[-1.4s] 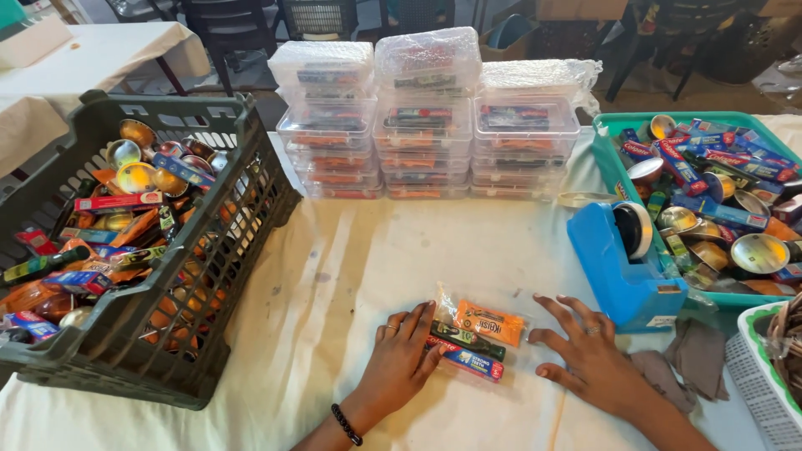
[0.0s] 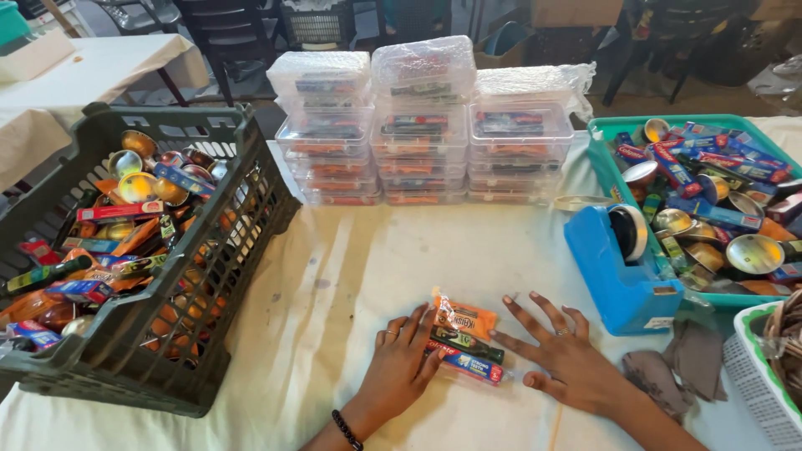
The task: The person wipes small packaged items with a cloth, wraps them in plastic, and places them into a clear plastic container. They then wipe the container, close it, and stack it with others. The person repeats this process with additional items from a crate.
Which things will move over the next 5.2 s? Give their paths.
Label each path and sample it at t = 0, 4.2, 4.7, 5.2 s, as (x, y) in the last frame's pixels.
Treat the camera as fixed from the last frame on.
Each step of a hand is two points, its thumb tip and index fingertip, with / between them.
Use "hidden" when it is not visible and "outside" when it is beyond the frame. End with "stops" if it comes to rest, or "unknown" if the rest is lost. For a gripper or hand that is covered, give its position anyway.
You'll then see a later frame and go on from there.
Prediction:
plastic-wrapped toiletry packet: (466, 338) (524, 256) stops
right hand: (516, 383)/(495, 333) outside unknown

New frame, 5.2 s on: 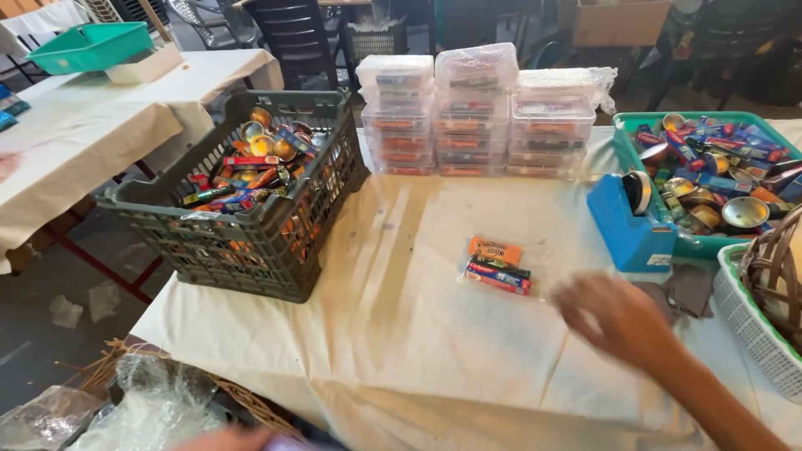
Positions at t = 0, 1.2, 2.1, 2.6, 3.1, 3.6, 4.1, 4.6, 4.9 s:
clear hinged plastic container: hidden (442, 280) (501, 264) (501, 251) (509, 267) (496, 249) (501, 262) (504, 261) (493, 261)
small brown wiping cloth: (654, 299) (654, 299) (570, 239) (485, 282) (545, 248) (565, 242) (529, 259) (539, 258) (532, 262)
right hand: (570, 317)/(562, 300) (580, 265)/(580, 246) (554, 246)/(564, 217) (486, 298)/(475, 266) (529, 255)/(532, 254) (564, 250)/(551, 236) (559, 243)/(534, 242) (544, 260)/(538, 241) (533, 255)/(527, 247)

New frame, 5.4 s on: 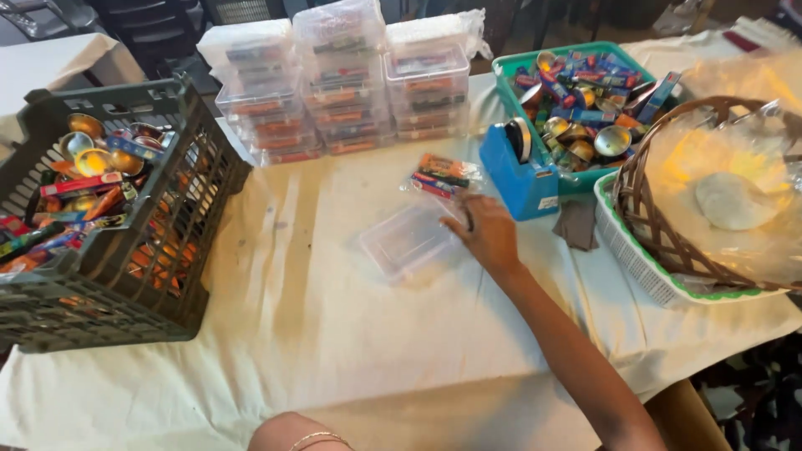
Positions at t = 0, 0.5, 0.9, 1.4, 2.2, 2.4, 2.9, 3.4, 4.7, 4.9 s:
clear hinged plastic container: (411, 239) (404, 250) (415, 245) (420, 234) (429, 234) (432, 236) (448, 248) (435, 242) (436, 234) (421, 241)
small brown wiping cloth: (464, 218) (434, 230) (445, 234) (460, 241) (409, 258) (419, 261) (448, 250) (475, 231) (414, 240) (442, 214)
right hand: (439, 231)/(460, 213) (419, 280)/(426, 224) (431, 266)/(419, 235) (447, 258)/(442, 228) (420, 276)/(405, 258) (420, 274)/(414, 268) (441, 248)/(439, 236) (466, 223)/(470, 213) (417, 279)/(405, 235) (434, 247)/(434, 202)

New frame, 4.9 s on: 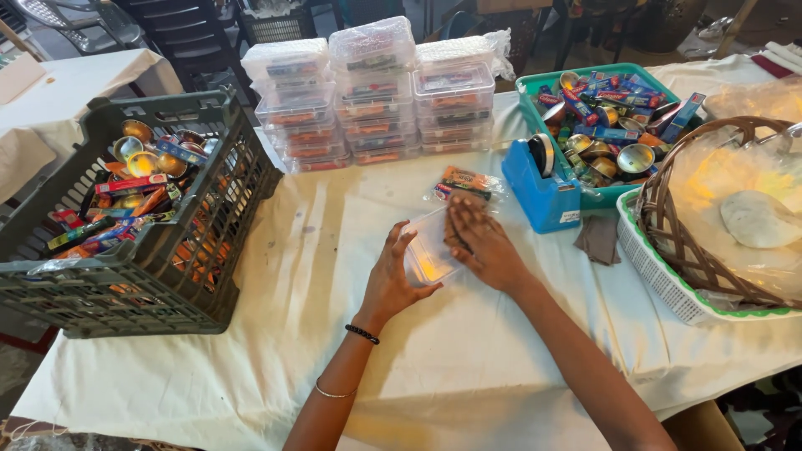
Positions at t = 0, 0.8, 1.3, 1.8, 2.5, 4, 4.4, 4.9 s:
clear hinged plastic container: (439, 244) (430, 240) (445, 245) (467, 269) (442, 282) (448, 278) (448, 279) (437, 265)
small brown wiping cloth: (460, 219) (475, 249) (492, 231) (492, 229) (448, 233) (415, 246) (420, 259) (462, 239)
left hand: (440, 287)/(413, 231) (433, 272)/(383, 216) (433, 278)/(386, 216) (431, 266)/(417, 244) (384, 238)/(404, 234) (387, 239)/(414, 229) (385, 239)/(416, 228) (371, 233)/(401, 224)
right hand: (451, 251)/(452, 207) (461, 264)/(448, 231) (489, 230)/(480, 214) (490, 223)/(482, 211) (462, 250)/(444, 220) (416, 290)/(402, 250) (424, 290)/(418, 277) (463, 260)/(456, 257)

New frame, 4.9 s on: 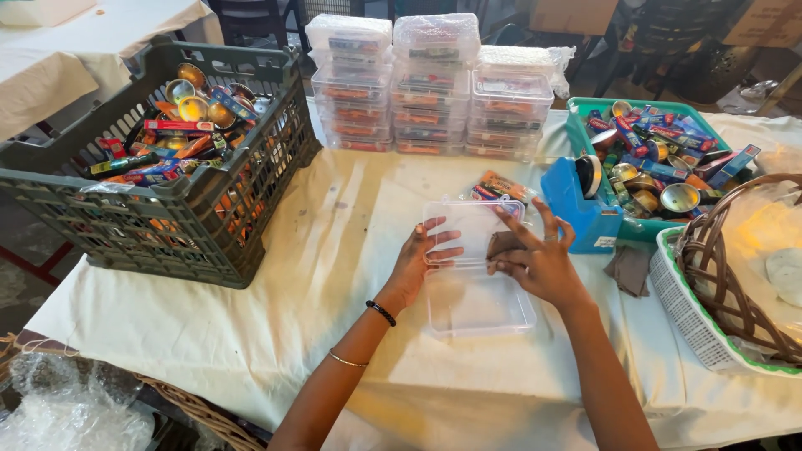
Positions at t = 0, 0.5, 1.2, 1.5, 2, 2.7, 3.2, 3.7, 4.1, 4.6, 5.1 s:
clear hinged plastic container: (476, 267) (466, 266) (471, 285) (470, 290) (473, 318) (475, 340) (489, 276) (500, 276) (501, 269) (501, 273) (504, 276)
small brown wiping cloth: (505, 247) (508, 240) (518, 226) (520, 228) (513, 249) (528, 253) (528, 237) (502, 239) (561, 230) (496, 237) (479, 247)
left hand: (419, 223)/(445, 220) (410, 219)/(433, 217) (425, 226)/(447, 229) (429, 225)/(453, 232) (450, 240)/(468, 252) (464, 259)/(482, 273) (434, 231)/(454, 231) (454, 250)/(463, 220) (447, 245)/(458, 218) (456, 252)/(465, 221) (459, 251)/(474, 229)
right hand: (502, 267)/(495, 263) (523, 249)/(513, 258) (538, 243)/(525, 241) (540, 240)/(527, 240) (526, 249)/(513, 240) (517, 247)/(518, 239) (522, 240)/(529, 227) (506, 249)/(506, 231) (554, 231)/(564, 223) (497, 259)/(495, 229) (491, 270)/(472, 240)

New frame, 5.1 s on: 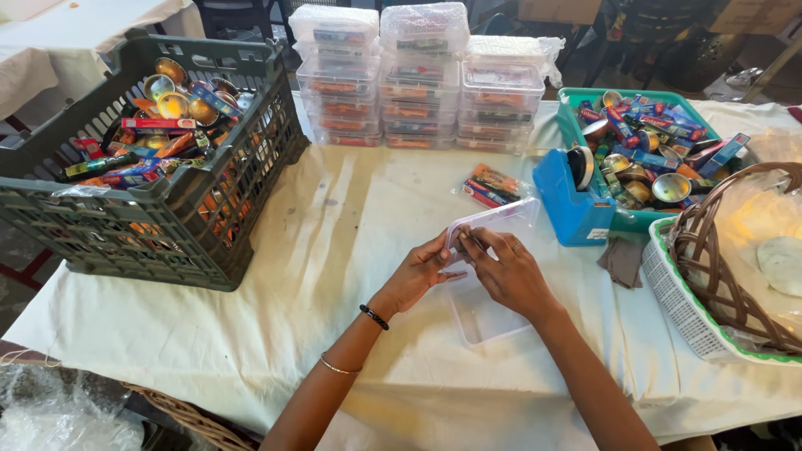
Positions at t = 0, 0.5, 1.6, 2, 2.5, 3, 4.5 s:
clear hinged plastic container: (494, 273) (492, 270) (499, 269) (495, 268) (495, 267) (490, 263) (471, 252)
small brown wiping cloth: (467, 244) (478, 258) (483, 234) (511, 223) (522, 225) (503, 248) (471, 296)
left hand: (448, 249)/(462, 226) (443, 241)/(452, 217) (451, 250)/(464, 229) (447, 246)/(458, 224) (447, 246)/(457, 223) (444, 241)/(451, 217) (425, 230)/(432, 209)
right hand: (480, 268)/(460, 238) (498, 267)/(471, 264) (502, 253)/(476, 228) (524, 243)/(503, 215) (524, 240)/(521, 218) (500, 257)/(499, 251) (483, 286)/(477, 276)

